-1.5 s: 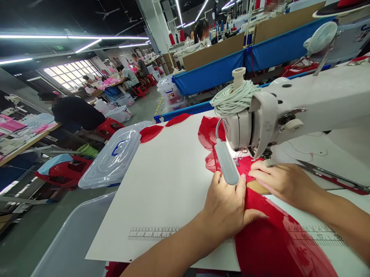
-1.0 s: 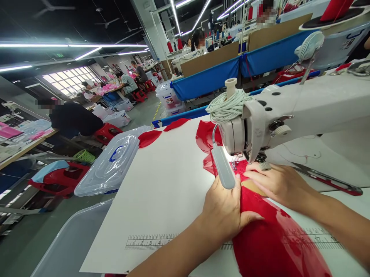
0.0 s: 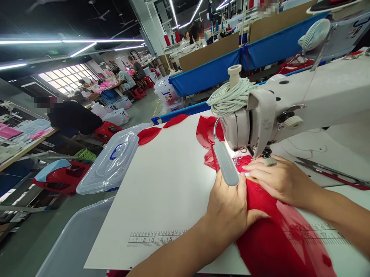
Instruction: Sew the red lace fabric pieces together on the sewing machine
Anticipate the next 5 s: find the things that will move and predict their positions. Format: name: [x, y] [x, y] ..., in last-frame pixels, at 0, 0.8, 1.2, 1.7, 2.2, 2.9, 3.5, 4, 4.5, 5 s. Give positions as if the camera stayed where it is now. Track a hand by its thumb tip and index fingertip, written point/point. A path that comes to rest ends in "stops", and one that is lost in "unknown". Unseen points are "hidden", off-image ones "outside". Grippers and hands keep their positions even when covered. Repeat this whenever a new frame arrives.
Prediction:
red lace fabric piece: [277, 229] [277, 230] [276, 229] [275, 227] [270, 238] [268, 236] [265, 228] [252, 209] [246, 228] [260, 243]
red lace fabric piece: [208, 138] [208, 138] [208, 138] [208, 138] [203, 155] [207, 166] [203, 170] [196, 161] [194, 167] [192, 167]
left hand: [282, 220]/[249, 173] [281, 221]/[246, 176] [273, 210]/[246, 171] [259, 200]/[243, 175] [232, 207]/[218, 208] [193, 156]/[196, 164] [195, 159]/[195, 163] [202, 164]/[192, 153] [239, 187]/[227, 191] [234, 194]/[231, 159]
right hand: [258, 174]/[250, 181] [260, 175]/[249, 180] [258, 172]/[250, 178] [256, 171]/[249, 176] [255, 193]/[244, 201] [224, 220]/[211, 210] [225, 216]/[214, 210] [225, 211]/[215, 209] [230, 188]/[234, 188] [239, 181]/[242, 191]

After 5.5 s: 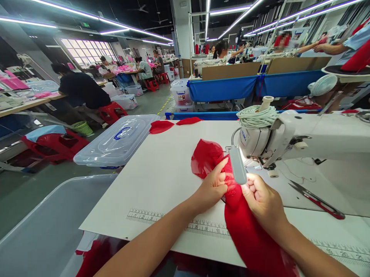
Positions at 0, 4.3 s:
red lace fabric piece: [253, 235] [240, 208]
red lace fabric piece: [209, 160] [223, 148]

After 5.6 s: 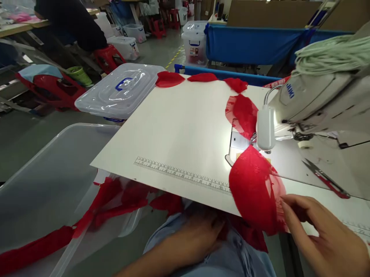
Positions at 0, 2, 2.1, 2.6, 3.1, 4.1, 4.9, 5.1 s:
red lace fabric piece: hidden [270, 190] [267, 192] [265, 193] [266, 199] [260, 186] [256, 184] [263, 188]
left hand: [221, 246]/[227, 230] [251, 165]/[246, 175] [249, 159]/[246, 168] [238, 164]/[247, 166] [270, 162]/[255, 168] [250, 164]/[253, 164] [236, 146]/[238, 147] unknown

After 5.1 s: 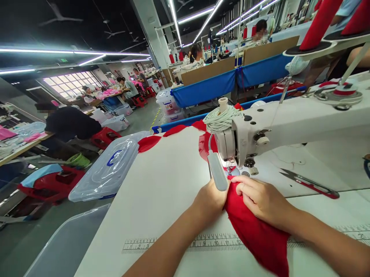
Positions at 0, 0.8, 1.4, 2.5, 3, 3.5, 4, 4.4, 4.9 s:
right hand: [247, 192]/[242, 200] [248, 192]/[237, 195] [250, 189]/[245, 198] [252, 188]/[247, 197] [251, 189]/[240, 192] [252, 187]/[246, 197] stops

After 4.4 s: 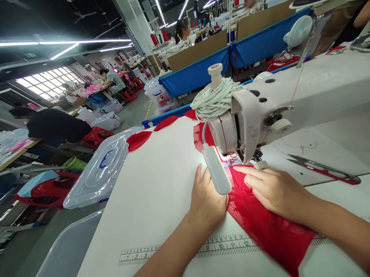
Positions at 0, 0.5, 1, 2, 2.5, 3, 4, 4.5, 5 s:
red lace fabric piece: [268, 219] [269, 219] [269, 217] [270, 217] [268, 217] [254, 206] [270, 216] [269, 216] [270, 219]
left hand: [223, 183]/[230, 182] [221, 184]/[228, 180] [221, 185]/[228, 178] [222, 184]/[228, 177] [221, 183]/[230, 176] [228, 183]/[239, 182] [255, 212]/[234, 182] [254, 218]/[239, 185] [253, 214]/[239, 184]
right hand: [257, 181]/[252, 193] [256, 181]/[251, 191] [258, 182]/[252, 193] [258, 181]/[253, 192] [256, 181]/[251, 190] [253, 185]/[242, 185] [260, 190]/[244, 192] [262, 188]/[249, 192] [261, 186]/[252, 193]

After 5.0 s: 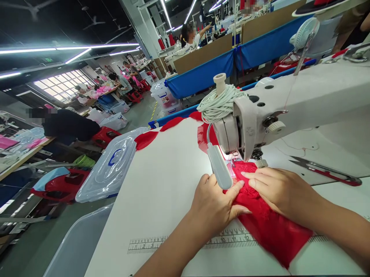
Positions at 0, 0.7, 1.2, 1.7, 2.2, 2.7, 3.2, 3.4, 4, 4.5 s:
red lace fabric piece: [269, 215] [269, 211] [267, 211] [267, 210] [267, 208] [268, 209] [268, 209] [267, 207] stops
left hand: [252, 210]/[241, 182] [244, 195]/[235, 187] [253, 210]/[237, 185] [250, 207]/[238, 182] [252, 205]/[237, 180] [251, 205]/[237, 178] [252, 207]/[238, 179] [252, 206]/[237, 179] [250, 200]/[235, 179] [250, 204]/[238, 178]
right hand: [261, 184]/[253, 191] [261, 183]/[245, 185] [265, 180]/[251, 187] [264, 179]/[252, 186] [261, 175]/[248, 178] [256, 178]/[252, 187] [257, 176]/[253, 185] [259, 175]/[254, 186] [261, 176]/[245, 176] [257, 177]/[244, 178]

